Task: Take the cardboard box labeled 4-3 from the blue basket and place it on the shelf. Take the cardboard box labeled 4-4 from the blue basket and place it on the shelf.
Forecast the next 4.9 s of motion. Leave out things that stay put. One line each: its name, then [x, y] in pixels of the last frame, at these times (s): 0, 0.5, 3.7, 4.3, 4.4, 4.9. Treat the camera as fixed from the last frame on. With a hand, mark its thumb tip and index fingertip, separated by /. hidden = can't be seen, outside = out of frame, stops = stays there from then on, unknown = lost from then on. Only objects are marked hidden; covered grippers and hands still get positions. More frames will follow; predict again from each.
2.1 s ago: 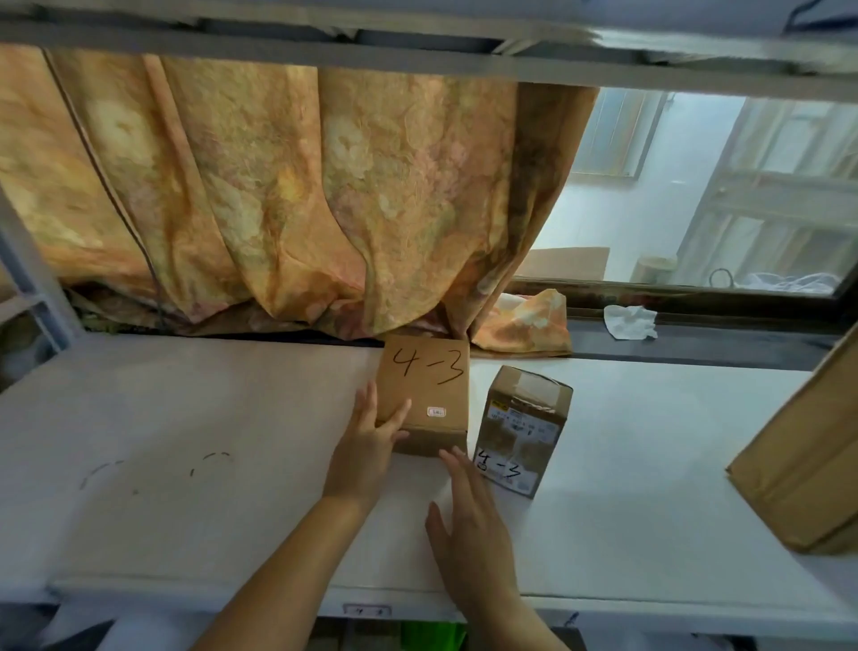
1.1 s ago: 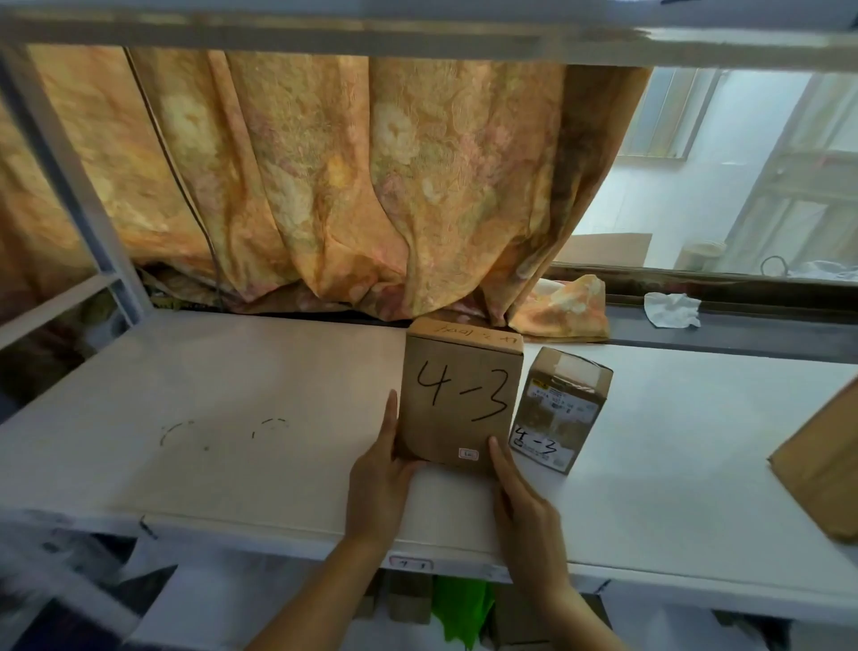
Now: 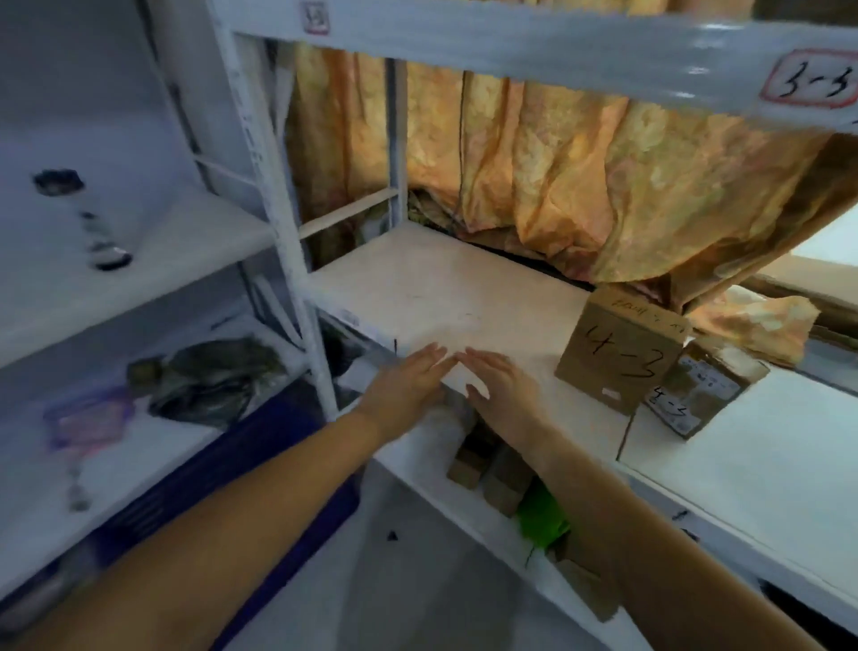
flat cardboard box labeled 4-4: hidden [45, 616] [70, 385] outside hidden hidden
left hand: [433, 390]/[454, 353] [48, 497]/[52, 449] [44, 437]/[28, 410] outside outside [118, 51]/outside
right hand: [467, 382]/[457, 348] [189, 469]/[177, 467] [61, 425]/[57, 402] outside outside unknown

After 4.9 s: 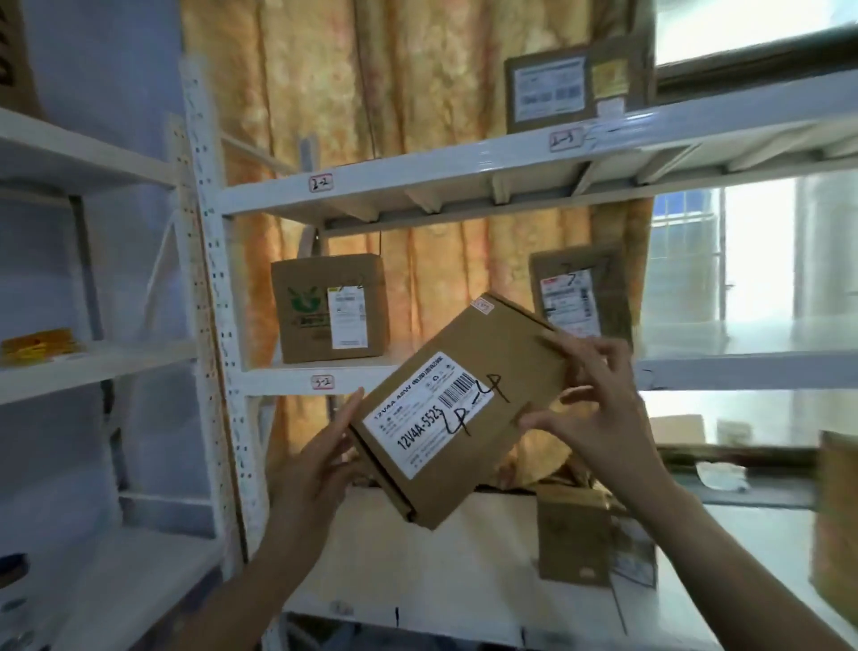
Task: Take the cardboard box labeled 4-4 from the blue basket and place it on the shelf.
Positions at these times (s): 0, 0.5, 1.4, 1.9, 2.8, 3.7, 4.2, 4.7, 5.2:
flat cardboard box labeled 4-4: [460, 407] outside [796, 512] [798, 527] [816, 541] [803, 547] [792, 549] [815, 553] [815, 553]
left hand: [357, 460]/[367, 398] outside/[795, 421] [786, 503]/[789, 479] [746, 486]/[823, 484] [749, 514]/[819, 487] [772, 528]/[768, 485] [752, 522]/[760, 493] [772, 531]/[767, 477] [783, 589]/[789, 533]
right hand: [516, 424]/[542, 326] outside [845, 594]/outside [793, 614]/[836, 565] outside/[844, 629] outside/[834, 618] outside/[827, 614] outside/[826, 623] outside

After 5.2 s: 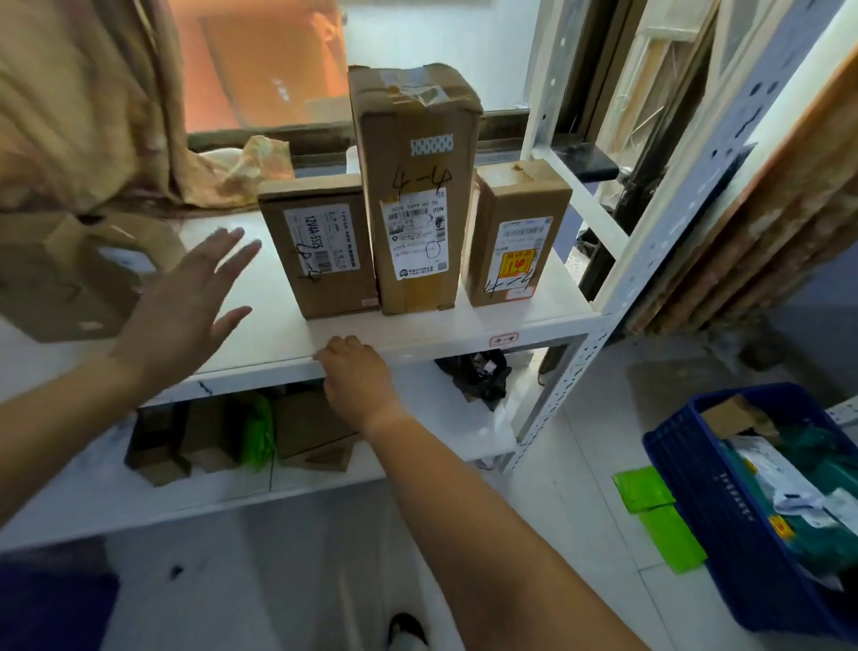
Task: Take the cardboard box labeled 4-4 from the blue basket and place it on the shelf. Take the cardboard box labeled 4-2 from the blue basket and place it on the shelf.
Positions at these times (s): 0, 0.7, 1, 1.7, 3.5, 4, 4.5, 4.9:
left hand: [245, 310]/[251, 240] outside unknown
right hand: [332, 369]/[319, 354] outside/[14, 627] outside outside unknown

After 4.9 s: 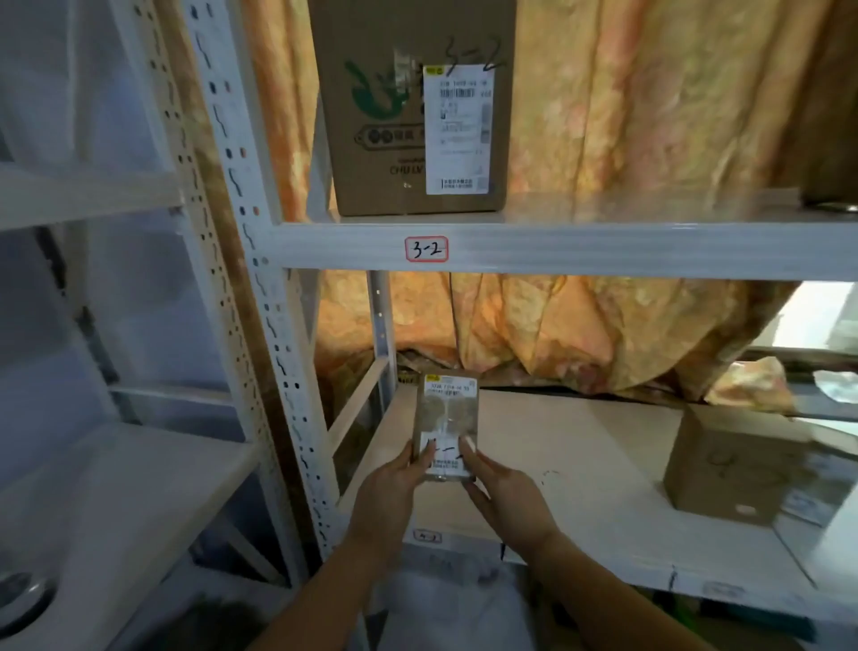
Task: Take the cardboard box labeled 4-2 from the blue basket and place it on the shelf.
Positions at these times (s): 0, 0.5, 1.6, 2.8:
left hand: [427, 480]/[437, 438] [442, 473]/[444, 430] [443, 476]/[441, 439] [448, 500]/[435, 449]
right hand: [462, 484]/[458, 433] [467, 469]/[465, 431] [474, 486]/[470, 440] [477, 493]/[475, 452]

